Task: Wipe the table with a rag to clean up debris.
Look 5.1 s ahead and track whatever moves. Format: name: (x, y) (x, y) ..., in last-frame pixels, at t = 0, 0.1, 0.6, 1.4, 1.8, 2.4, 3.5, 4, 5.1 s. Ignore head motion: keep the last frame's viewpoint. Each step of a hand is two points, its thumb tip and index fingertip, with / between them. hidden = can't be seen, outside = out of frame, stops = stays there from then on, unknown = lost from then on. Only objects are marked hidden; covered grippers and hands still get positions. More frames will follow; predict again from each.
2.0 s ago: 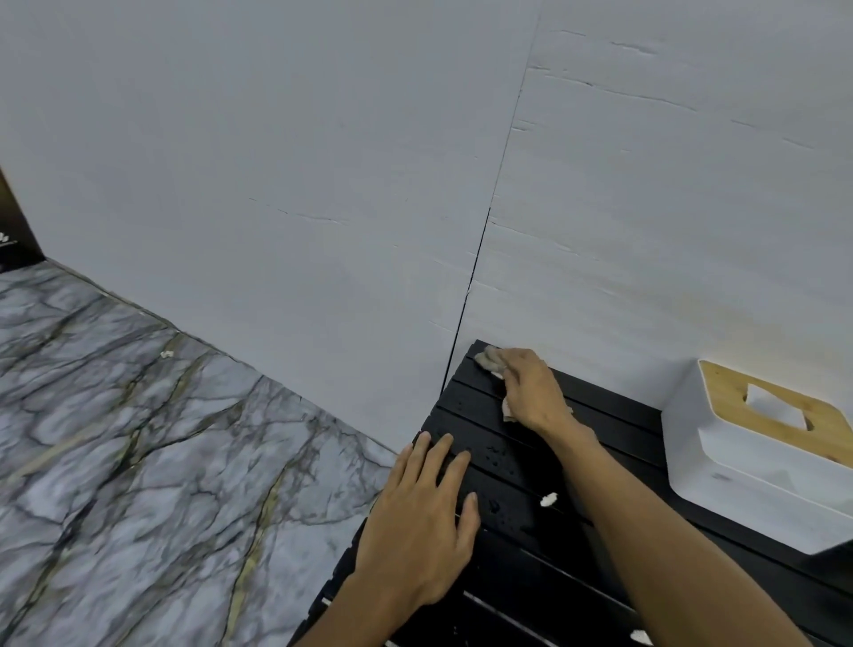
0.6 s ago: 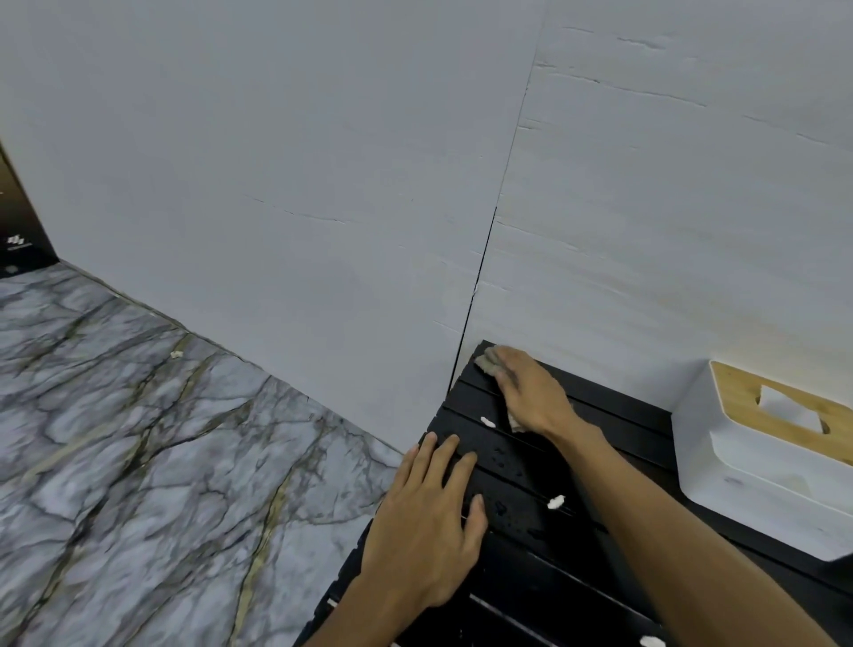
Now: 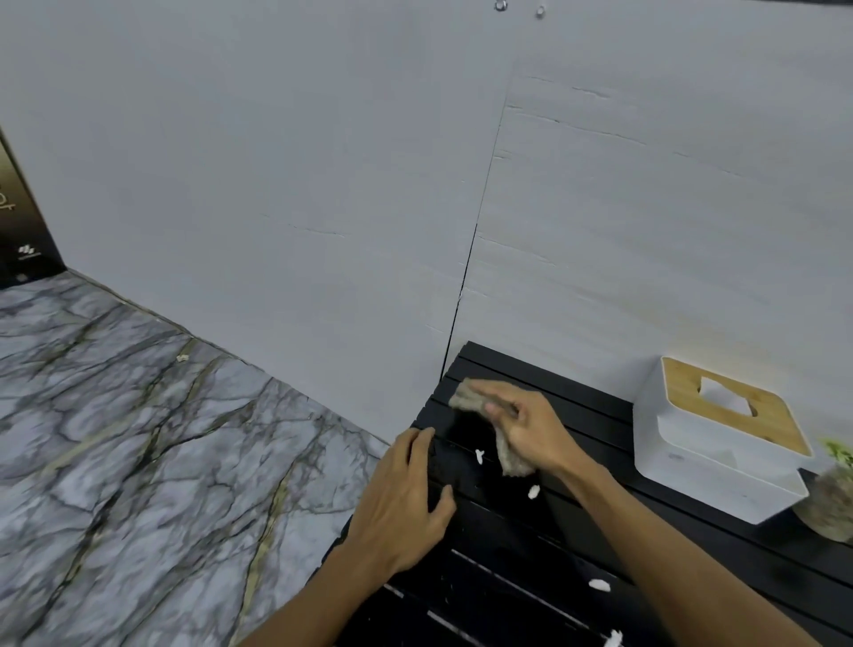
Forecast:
grey-beige rag: (493, 424) (491, 421) (467, 494) (506, 525) (572, 497) (564, 504) (533, 509) (554, 480) (455, 506)
left hand: (455, 485)/(435, 426) (450, 496)/(433, 440) (436, 525)/(406, 451) (433, 533)/(414, 474) (433, 536)/(416, 473) (437, 542)/(420, 476) (464, 456)/(469, 458) (524, 409)/(522, 400) (362, 513)/(372, 450)
right hand: (487, 410)/(469, 392) (485, 403)/(476, 381) (454, 472)/(428, 454) (505, 505)/(476, 473) (584, 504)/(565, 467) (576, 493)/(568, 454) (581, 526)/(578, 551) (612, 471)/(619, 482) (431, 525)/(407, 490)

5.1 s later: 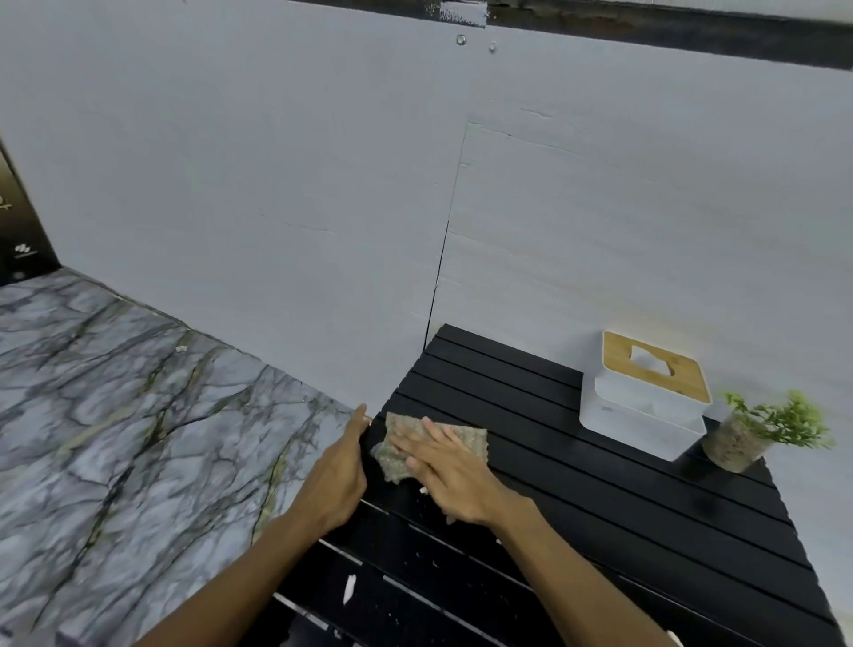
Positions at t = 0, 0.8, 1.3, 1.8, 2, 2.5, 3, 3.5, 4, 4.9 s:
grey-beige rag: (429, 447) (426, 431) (468, 529) (435, 475) (425, 508) (430, 435) (374, 460) (348, 504) (310, 580) outside
left hand: (354, 455)/(362, 406) (352, 462)/(356, 402) (371, 456)/(387, 418) (371, 458)/(381, 421) (371, 465)/(379, 427) (373, 464)/(378, 435) (348, 427)/(373, 444) (337, 439)/(369, 446) (336, 458)/(358, 458) (349, 498)/(361, 471)
right hand: (410, 460)/(391, 436) (398, 440)/(390, 410) (456, 508)/(433, 497) (435, 484)/(424, 447) (426, 511)/(404, 483) (421, 442)/(438, 404) (367, 482)/(369, 443) (353, 518)/(348, 496) (316, 612)/(287, 584) outside

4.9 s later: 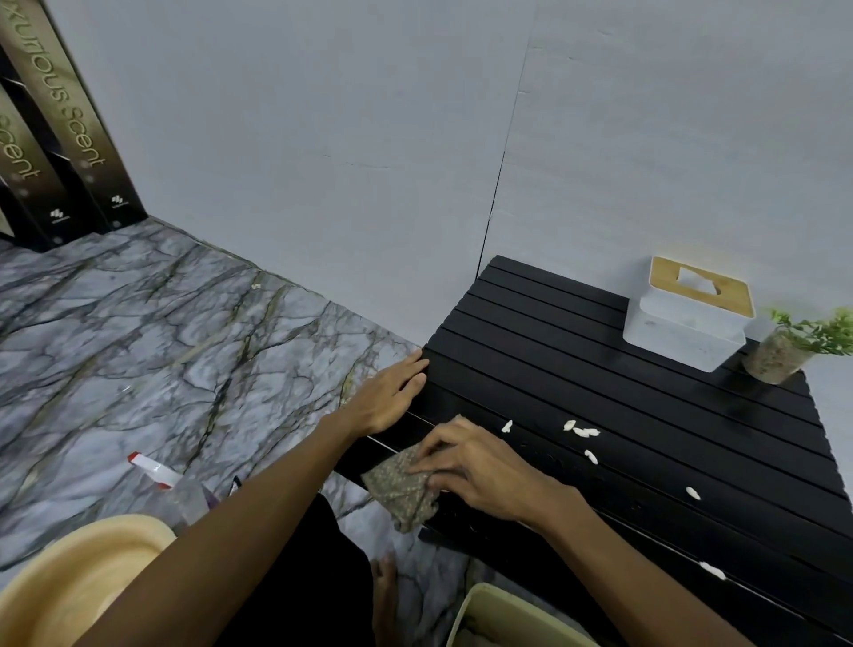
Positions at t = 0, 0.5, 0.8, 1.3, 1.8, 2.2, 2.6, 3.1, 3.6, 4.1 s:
grey-beige rag: (403, 486) (441, 462) (441, 504) (480, 396) (488, 448) (546, 387) (542, 403) (560, 459) (739, 465) (635, 447)
small white scrap: (569, 426) (569, 426) (569, 426) (569, 426) (569, 426) (569, 426) (564, 428) (570, 452) (577, 479) (577, 479)
left hand: (422, 379)/(429, 364) (421, 375)/(426, 361) (421, 380)/(426, 364) (418, 378)/(418, 352) (424, 379)/(422, 352) (473, 401)/(473, 378) (477, 413)/(475, 391) (477, 419)/(474, 394) stops
right hand: (422, 486)/(403, 470) (461, 448)/(442, 440) (459, 501)/(441, 484) (497, 385)/(480, 377) (504, 449)/(494, 443) (566, 381)/(555, 380) (559, 412)/(554, 397) (577, 462)/(566, 458) (753, 483)/(773, 469) (649, 470)/(640, 432)

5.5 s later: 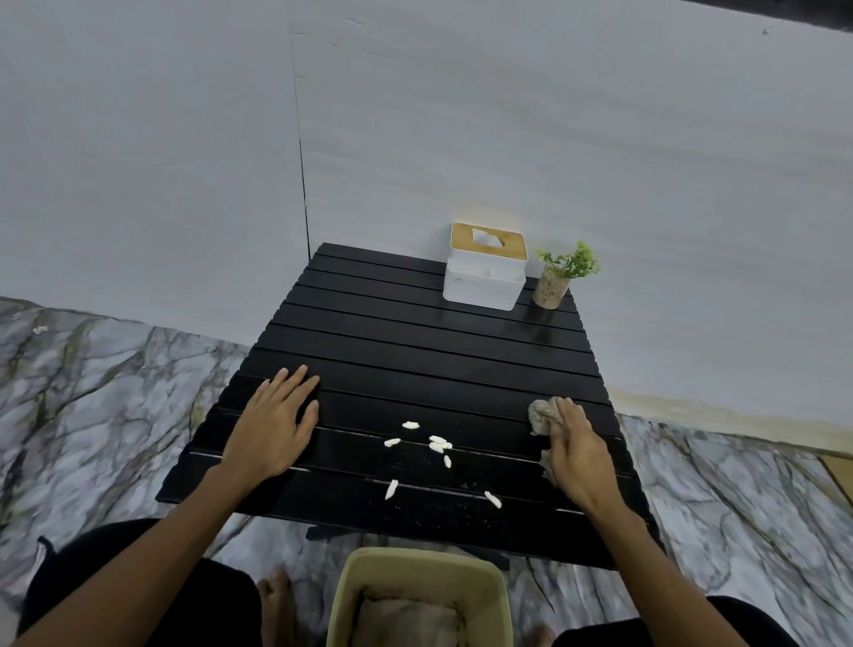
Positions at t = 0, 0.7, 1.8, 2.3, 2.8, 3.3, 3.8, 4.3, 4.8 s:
grey-beige rag: (545, 424) (527, 474) (477, 400) (386, 462) (391, 531) (559, 449) (360, 399) (576, 384) (323, 387)
left hand: (315, 407)/(313, 384) (313, 411)/(310, 385) (314, 413)/(312, 386) (312, 413)/(310, 387) (312, 414)/(309, 390) (311, 416)/(309, 390) (311, 416)/(309, 389) (312, 408)/(308, 379) (275, 405)/(275, 381)
right hand: (556, 429)/(559, 402) (536, 463)/(521, 434) (478, 403)/(482, 382) (398, 460)/(371, 448) (409, 523)/(379, 508) (566, 440)/(577, 420) (363, 408)/(363, 378) (571, 400)/(585, 395) (334, 397)/(321, 379)

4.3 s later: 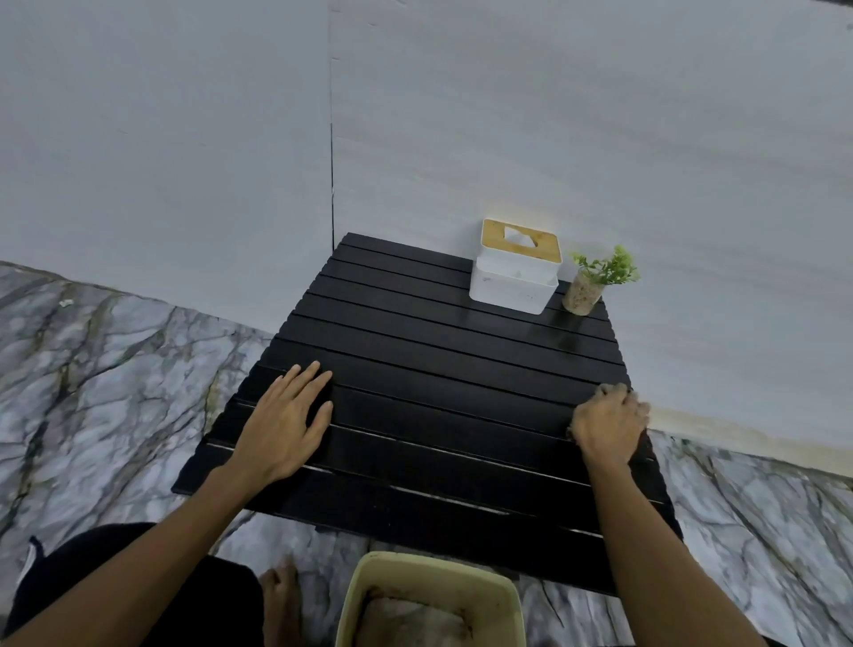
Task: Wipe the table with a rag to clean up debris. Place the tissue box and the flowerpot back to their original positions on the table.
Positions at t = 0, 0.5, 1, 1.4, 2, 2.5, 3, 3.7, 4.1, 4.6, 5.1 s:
grey-beige rag: (602, 396) (340, 385) (474, 370) (316, 512) (468, 393) (283, 340) (205, 424) (415, 450) (563, 482) (620, 505) (657, 514)
left hand: (329, 408)/(326, 376) (292, 402)/(293, 376) (283, 396)/(284, 370) (280, 400)/(282, 376) (278, 396)/(280, 366) (234, 391)/(231, 339) (205, 381)/(239, 372) (292, 433)/(290, 401) (385, 442)/(380, 409) (405, 449)/(401, 415) (435, 412)/(427, 363)
right hand: (596, 414)/(611, 409) (352, 396)/(339, 377) (478, 374)/(484, 357) (340, 520)/(312, 494) (476, 378)/(489, 367) (290, 353)/(289, 335) (209, 444)/(207, 435) (421, 449)/(422, 422) (568, 486)/(574, 463) (603, 507)/(628, 478) (547, 427)/(588, 386)

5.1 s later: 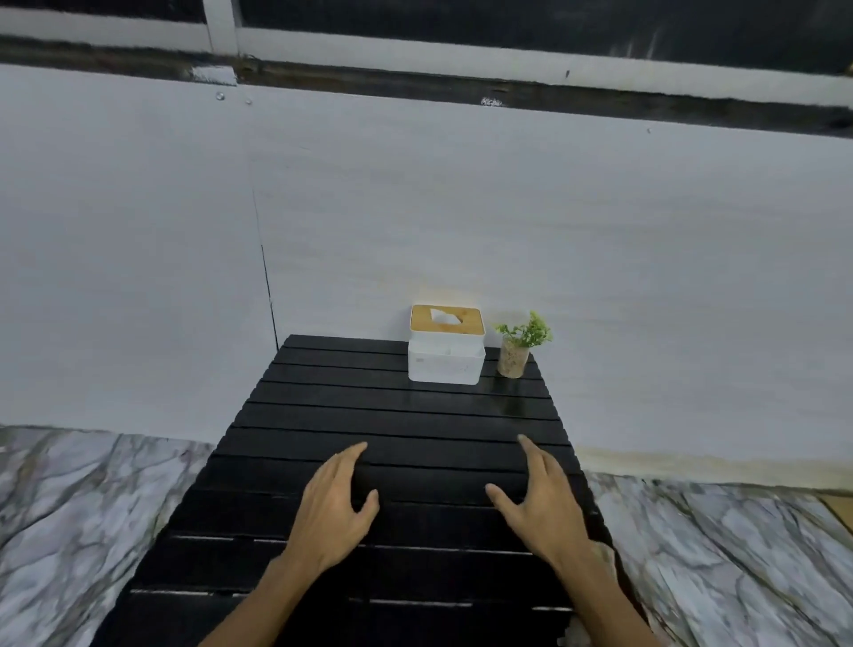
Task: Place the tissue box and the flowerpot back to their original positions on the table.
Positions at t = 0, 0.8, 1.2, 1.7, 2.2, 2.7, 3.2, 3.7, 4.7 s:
white tissue box with wooden lid: (446, 343) (444, 335) (435, 319) (383, 302) (368, 330) stops
small flowerpot with green plant: (517, 350) (517, 350) (517, 350) (517, 350) (517, 350) (517, 350) (517, 350) (517, 350) (495, 333)
left hand: (377, 495)/(365, 446) (432, 363)/(422, 318) (425, 358)/(411, 312) (372, 349)/(356, 297) (352, 361)/(342, 319) (357, 361)/(348, 320) (371, 357)/(354, 318) (437, 393)/(433, 379) (438, 394)/(432, 386)
right hand: (488, 490)/(522, 441) (449, 371)/(468, 321) (436, 359)/(463, 312) (385, 349)/(413, 296) (368, 362)/(389, 319) (372, 362)/(393, 323) (377, 353)/(410, 321) (478, 368)/(495, 363) (474, 350)/(501, 347)

